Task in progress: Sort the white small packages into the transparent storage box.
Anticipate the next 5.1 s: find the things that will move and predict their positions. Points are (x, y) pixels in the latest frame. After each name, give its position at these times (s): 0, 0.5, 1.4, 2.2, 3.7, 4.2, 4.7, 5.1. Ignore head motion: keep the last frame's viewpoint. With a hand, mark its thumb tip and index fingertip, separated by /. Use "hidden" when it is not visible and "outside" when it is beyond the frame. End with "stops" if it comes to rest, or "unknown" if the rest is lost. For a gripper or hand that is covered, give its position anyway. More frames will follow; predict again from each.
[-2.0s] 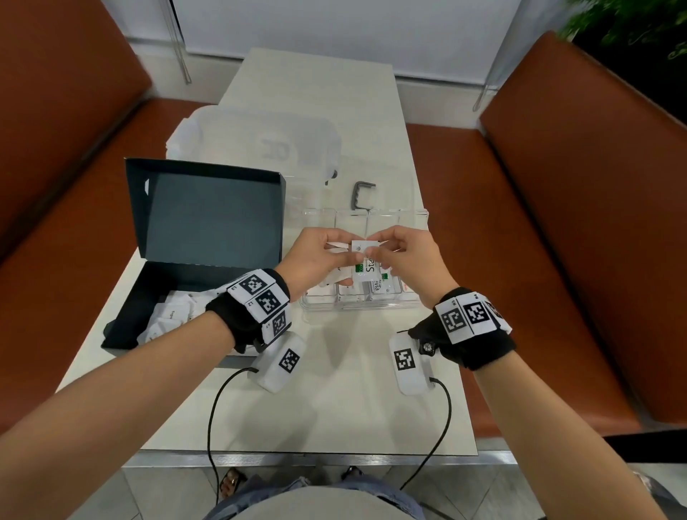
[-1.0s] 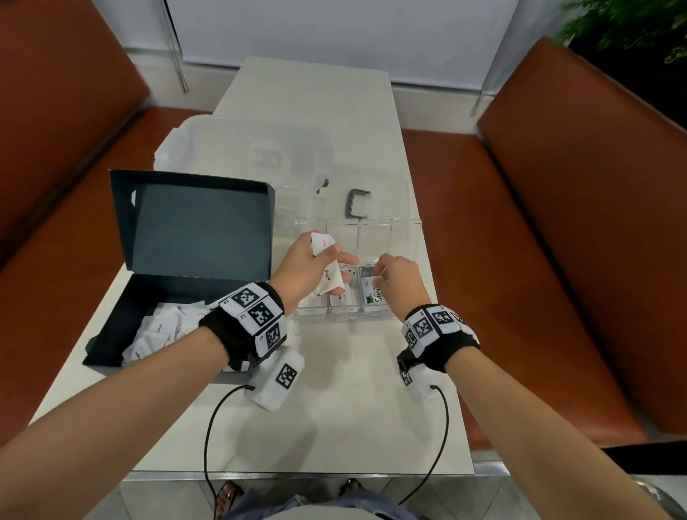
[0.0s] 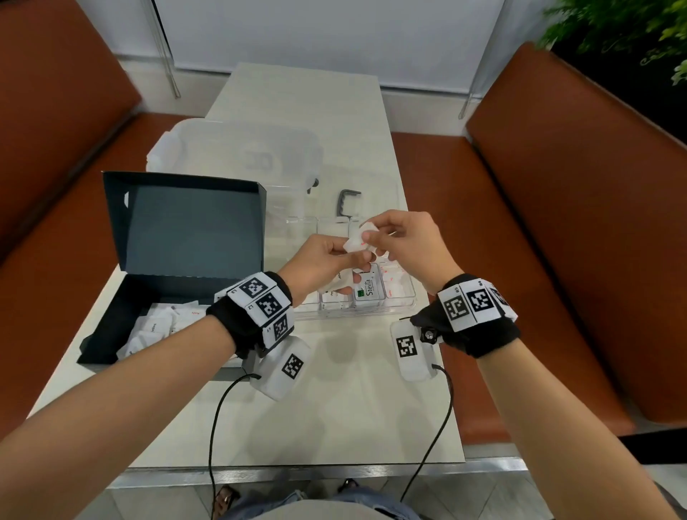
white packet with red print: (360, 237) (396, 275) (394, 282) stops
white packet with dark print: (340, 281) (353, 267) (358, 251) (316, 258) (299, 284) stops
left hand: (371, 256)/(370, 259) (359, 273)/(360, 246) (359, 261)/(358, 236) (287, 254)/(290, 240) (234, 242)/(241, 236) (147, 353)/(172, 317) (143, 349)/(167, 308) (156, 337)/(173, 310)
right hand: (366, 232)/(364, 227) (409, 264)/(404, 263) (392, 235)/(385, 246) (324, 246)/(323, 245) (240, 248)/(239, 252) (211, 350)/(208, 324) (184, 359)/(188, 346) (187, 339)/(194, 330)

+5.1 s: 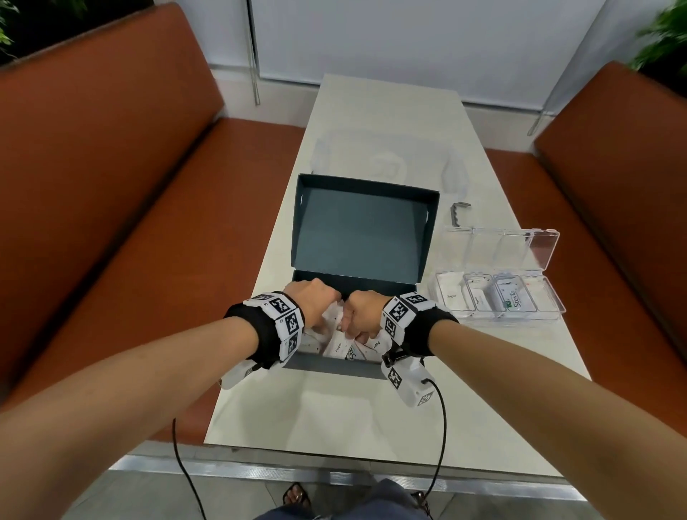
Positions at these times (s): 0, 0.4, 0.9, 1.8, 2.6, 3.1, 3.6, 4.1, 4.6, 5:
bunch of white packets: hidden hidden (317, 279) (324, 285) (427, 266) (462, 274) (473, 278) (468, 271) (459, 262) (511, 264)
white packet with red print: hidden hidden hidden (375, 264) (450, 245) (510, 260) (518, 274) (520, 269) (538, 253) (552, 288)
Stevia packet with green mark: hidden hidden hidden (385, 281) (435, 274) (472, 284) (491, 296) (478, 290) (468, 274) (519, 274)
left hand: (323, 332)/(331, 307) (326, 318)/(328, 311) (320, 293)/(318, 281) (335, 251)/(347, 269) (451, 252)/(448, 252) (479, 253)/(481, 260) (501, 259)/(501, 267) (497, 263)/(489, 265) (483, 246)/(483, 253) (538, 249)/(536, 258)
right hand: (347, 336)/(347, 328) (346, 347)/(349, 336) (324, 359)/(340, 345) (374, 280)/(365, 269) (455, 240)/(458, 239) (508, 253)/(505, 252) (509, 276)/(505, 276) (517, 262)/(507, 259) (544, 242)/(538, 239) (554, 275)/(548, 277)

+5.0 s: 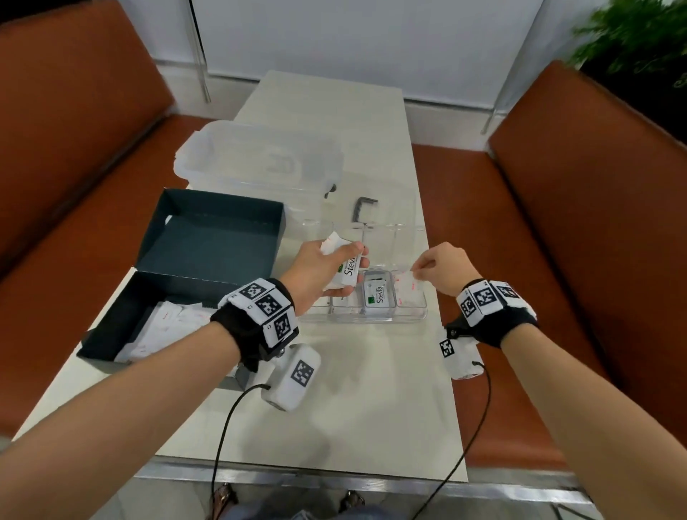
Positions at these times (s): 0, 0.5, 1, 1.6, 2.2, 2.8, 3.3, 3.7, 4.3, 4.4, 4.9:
bunch of white packets: (338, 257) (335, 269) (335, 271) (349, 268) (318, 258) (311, 261) (317, 261) (331, 258) (327, 228) (321, 230) (302, 235)
Stevia packet with green mark: (347, 268) (344, 280) (344, 279) (375, 276) (383, 281) (374, 289) stops
white packet with dark print: hidden hidden hidden hidden hidden hidden hidden hidden (361, 241) (360, 237) (335, 256)
left hand: (362, 242)/(366, 251) (356, 252)/(361, 260) (356, 251)/(362, 261) (372, 280)/(372, 267) (345, 262)/(342, 250) (338, 264)/(335, 253) (341, 251)/(340, 251) (335, 248)/(347, 247) (355, 235)/(349, 228) (348, 234)/(344, 226) (327, 243)/(325, 236)
right hand: (417, 270)/(413, 272) (413, 283)/(406, 284) (416, 299)/(406, 296) (375, 248)/(373, 242) (394, 267)/(398, 261) (380, 285)/(380, 272) (385, 300)/(374, 287) (386, 282)/(379, 273) (372, 233)/(373, 228) (375, 234)/(376, 229) (337, 238)/(335, 226)

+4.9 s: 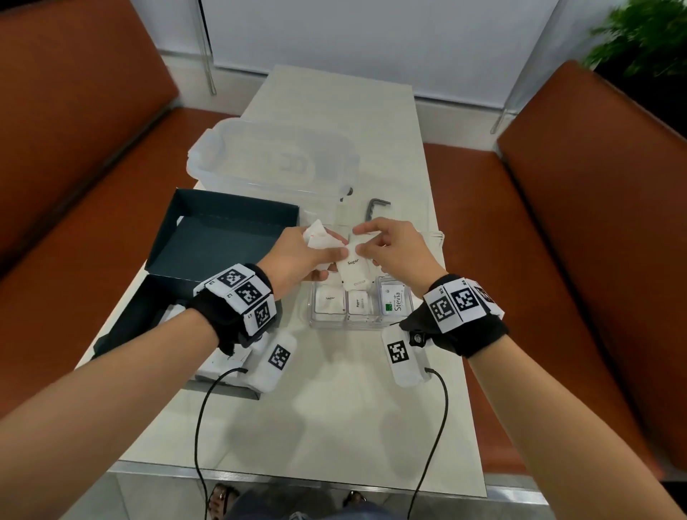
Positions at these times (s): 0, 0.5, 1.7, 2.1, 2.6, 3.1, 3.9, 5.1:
bunch of white packets: (321, 242) (278, 241) (333, 248) (377, 253) (367, 252) (371, 263) (370, 270) (377, 279)
white packet with dark print: (356, 265) (333, 290) (330, 298) stops
white packet with red print: hidden hidden (356, 248) (421, 255) (395, 260) (399, 260) (428, 296) hidden
left hand: (347, 251)/(345, 243) (303, 245)/(300, 237) (353, 251)/(353, 240) (384, 258)/(391, 250) (387, 240)/(394, 244) (392, 250)/(394, 255) (385, 250)/(392, 261) (379, 241)/(391, 267)
right hand: (357, 245)/(354, 233) (350, 278)/(344, 274) (371, 236)/(368, 232) (428, 247)/(428, 242) (408, 259)/(409, 260) (406, 259)/(405, 261) (436, 281)/(428, 283) (416, 265)/(410, 262)

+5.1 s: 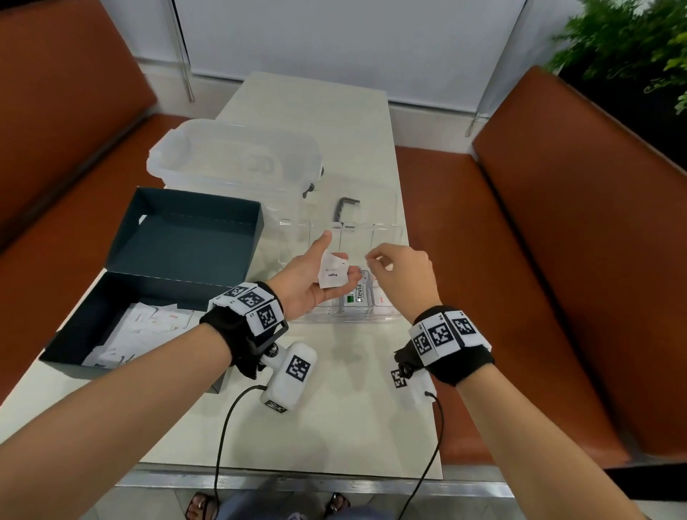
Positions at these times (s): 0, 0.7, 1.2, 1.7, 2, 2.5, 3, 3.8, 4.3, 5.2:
bunch of white packets: (333, 269) (332, 259) (281, 240) (269, 247) (276, 250) (290, 244) (309, 248) (240, 246) (249, 245) (327, 241)
small white packet: hidden (372, 254) (342, 259) (321, 290) stops
white packet with dark print: hidden hidden hidden hidden hidden (322, 251) (344, 269) (292, 282) (291, 292) hidden
left hand: (332, 231)/(348, 258) (336, 264)/(347, 253) (290, 239)/(290, 233) (277, 246)/(280, 242) (283, 249)/(288, 245) (307, 256)/(311, 240) (336, 265)/(334, 251) (256, 238)/(259, 238) (269, 237)/(272, 240) (333, 239)/(329, 237)
right hand: (371, 255)/(366, 253) (373, 240)/(372, 243) (347, 261)/(350, 260) (327, 291)/(330, 283) (324, 293)/(326, 290) (322, 246)/(326, 240) (355, 246)/(357, 243) (298, 280)/(298, 271) (296, 299)/(286, 285) (334, 225)/(336, 222)

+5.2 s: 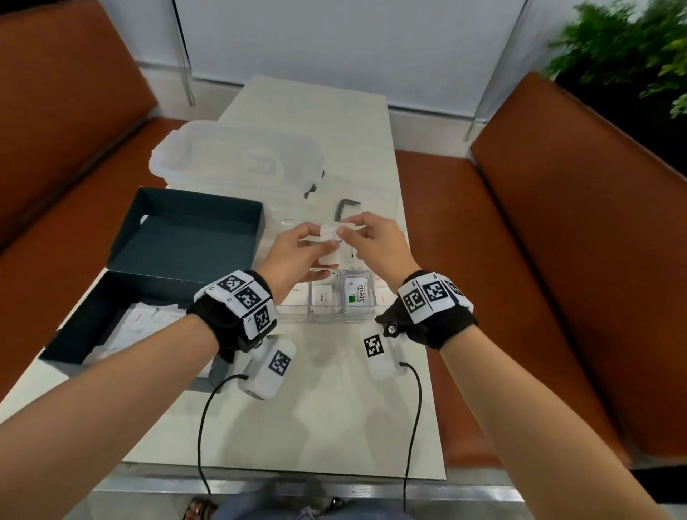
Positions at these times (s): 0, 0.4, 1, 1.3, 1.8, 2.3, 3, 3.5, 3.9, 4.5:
dark cardboard box: (170, 279) (170, 279) (170, 279) (170, 279) (170, 279) (170, 279) (185, 282) stops
bunch of white packets: (333, 241) (335, 249) (297, 287) (294, 293) (297, 295) (293, 293) (286, 290) stops
left hand: (338, 240)/(334, 238) (332, 230)/(325, 232) (271, 251)/(271, 244) (291, 286)/(293, 277) (297, 296)/(295, 285) (193, 261)/(194, 256) (110, 307)/(120, 286) stops
right hand: (340, 226)/(341, 224) (339, 246)/(342, 247) (309, 287)/(311, 282) (300, 293)/(309, 287) (317, 284)/(308, 287) (202, 268)/(195, 269) (151, 357)/(145, 310) (139, 361)/(128, 351) (109, 358)/(117, 355) (122, 359)/(112, 347)

